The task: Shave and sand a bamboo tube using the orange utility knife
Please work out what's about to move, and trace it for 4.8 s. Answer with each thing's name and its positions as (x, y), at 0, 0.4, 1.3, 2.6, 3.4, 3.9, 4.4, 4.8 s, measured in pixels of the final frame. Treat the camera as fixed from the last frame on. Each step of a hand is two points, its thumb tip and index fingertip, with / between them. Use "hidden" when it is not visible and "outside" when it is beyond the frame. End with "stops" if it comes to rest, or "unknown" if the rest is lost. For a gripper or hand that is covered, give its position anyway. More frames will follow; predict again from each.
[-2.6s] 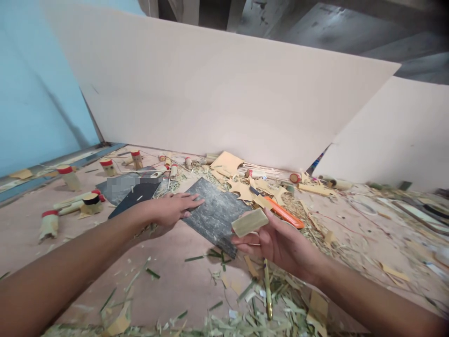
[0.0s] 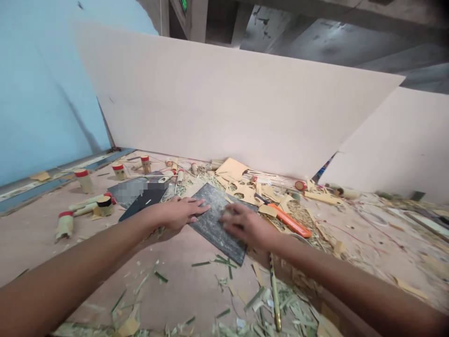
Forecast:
short pale bamboo tube: (229, 217) (251, 203) (271, 194) (268, 195) (277, 189) (216, 233) (205, 254) (217, 217)
folded sandpaper sheet, dark with tan back: (221, 221) (222, 223) (231, 201) (230, 175) (234, 253) (232, 259) stops
left hand: (194, 220)/(210, 208) (198, 227)/(208, 208) (207, 204)/(202, 209) (203, 189)/(200, 191) (210, 230)/(196, 231) (192, 265)/(207, 208) stops
right hand: (226, 225)/(221, 221) (257, 196)/(241, 196) (276, 189)/(265, 192) (277, 189)/(267, 191) (287, 184)/(275, 186) (215, 248)/(208, 226) (210, 248)/(201, 234) (211, 240)/(202, 230)

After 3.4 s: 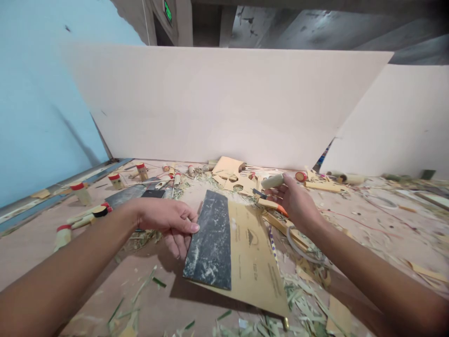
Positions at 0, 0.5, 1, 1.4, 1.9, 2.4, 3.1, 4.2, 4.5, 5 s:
short pale bamboo tube: (273, 182) (213, 232) (203, 255) (214, 216) (217, 209) (208, 230) (210, 222) (204, 241) (208, 227) (206, 246)
left hand: (204, 230)/(191, 232) (190, 268)/(205, 209) stops
right hand: (282, 175)/(270, 179) (213, 248)/(204, 226) (207, 248)/(198, 235) (208, 240)/(200, 231) (211, 234)/(200, 225) (209, 241)/(206, 227) (208, 237)/(202, 224) (206, 241)/(197, 230) (208, 239)/(198, 228) (207, 241)/(199, 236)

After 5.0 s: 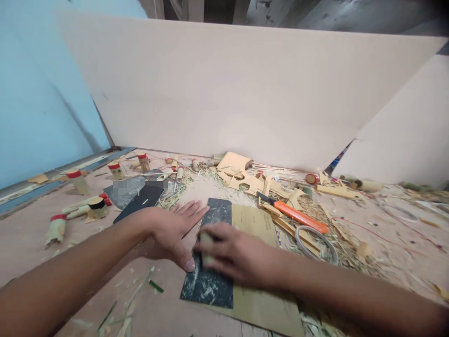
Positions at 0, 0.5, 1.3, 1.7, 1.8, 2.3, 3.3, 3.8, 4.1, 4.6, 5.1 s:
short pale bamboo tube: (208, 249) (225, 196) (214, 223) (210, 235) (210, 236) (225, 226) (227, 225) (228, 223) (226, 228) (234, 201) (228, 214)
left hand: (188, 273)/(205, 206) (189, 272)/(211, 207) (189, 273)/(205, 206) (190, 265)/(206, 207) (198, 237)/(208, 209) (227, 194)/(221, 203) (223, 203)/(218, 209) (223, 202)/(218, 208) (225, 205)/(218, 206) (227, 203)/(220, 201) unknown
right hand: (210, 244)/(201, 237) (233, 177)/(209, 191) (210, 237)/(203, 233) (205, 252)/(197, 248) (204, 258)/(196, 252) (222, 234)/(222, 226) (218, 243)/(219, 241) (219, 256)/(217, 253) (218, 262)/(216, 257) (240, 187)/(227, 192) (228, 215)/(221, 208)

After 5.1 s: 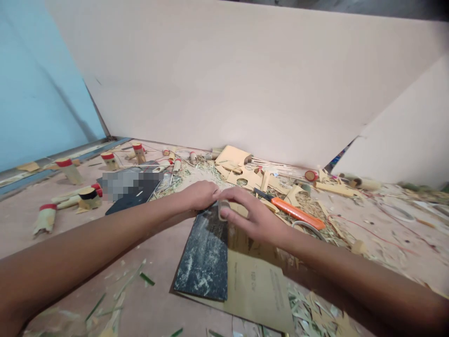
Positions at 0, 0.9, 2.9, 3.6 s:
short pale bamboo tube: (224, 210) (225, 223) (227, 202) (229, 192)
right hand: (224, 211)/(216, 204) (223, 243)/(225, 236) (221, 212)/(217, 209) (223, 207)/(219, 204)

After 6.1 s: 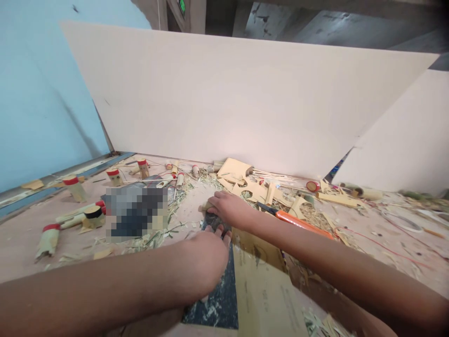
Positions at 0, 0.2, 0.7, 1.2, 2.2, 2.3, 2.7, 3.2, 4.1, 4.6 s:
short pale bamboo tube: (207, 208) (221, 208) (224, 207) (227, 204) (260, 246) (260, 248) (268, 276) (265, 316) (179, 275) (200, 275)
folded sandpaper sheet, dark with tan back: (237, 279) (236, 279) (237, 277) (237, 276) (236, 275) (237, 277) (242, 287) stops
orange utility knife: (298, 223) (298, 223) (298, 223) (298, 223) (298, 223) (298, 223) (298, 223) (298, 223) (286, 218) (287, 217)
left hand: (194, 300)/(230, 235) (191, 302)/(230, 234) (188, 300)/(231, 232) (194, 297)/(232, 234) (207, 285)/(231, 238) unknown
right hand: (209, 210)/(213, 209) (222, 212)/(226, 212) (224, 211)/(228, 212) (221, 214)/(219, 204) (272, 247)/(245, 220) (269, 249)/(244, 222) (270, 249)/(260, 261) (265, 262)/(248, 274) (302, 226)/(297, 221) (295, 225)/(296, 223)

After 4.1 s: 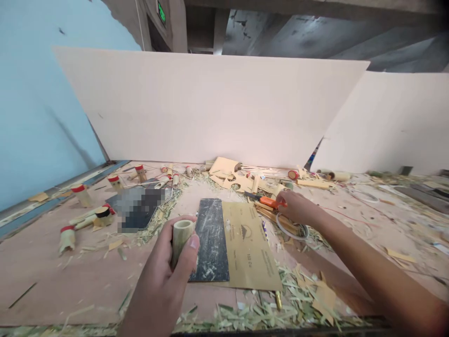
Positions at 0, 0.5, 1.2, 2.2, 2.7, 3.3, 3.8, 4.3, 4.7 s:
short pale bamboo tube: (182, 240) (197, 240) hidden (199, 240) (194, 236) (192, 248) (195, 256) (198, 254) (204, 240)
orange utility knife: (269, 202) (270, 202) (247, 205) (242, 218) (237, 219) (235, 229) (230, 245) (246, 217) (242, 213)
left hand: (198, 234)/(194, 223) (211, 236)/(206, 223) unknown
right hand: (282, 206)/(278, 204) (276, 206)/(277, 205) (246, 215)/(244, 209) (239, 226)/(236, 226) (236, 231)/(234, 224) (236, 245)/(225, 219) (235, 264)/(219, 228) (251, 214)/(242, 229) (241, 221)/(240, 224)

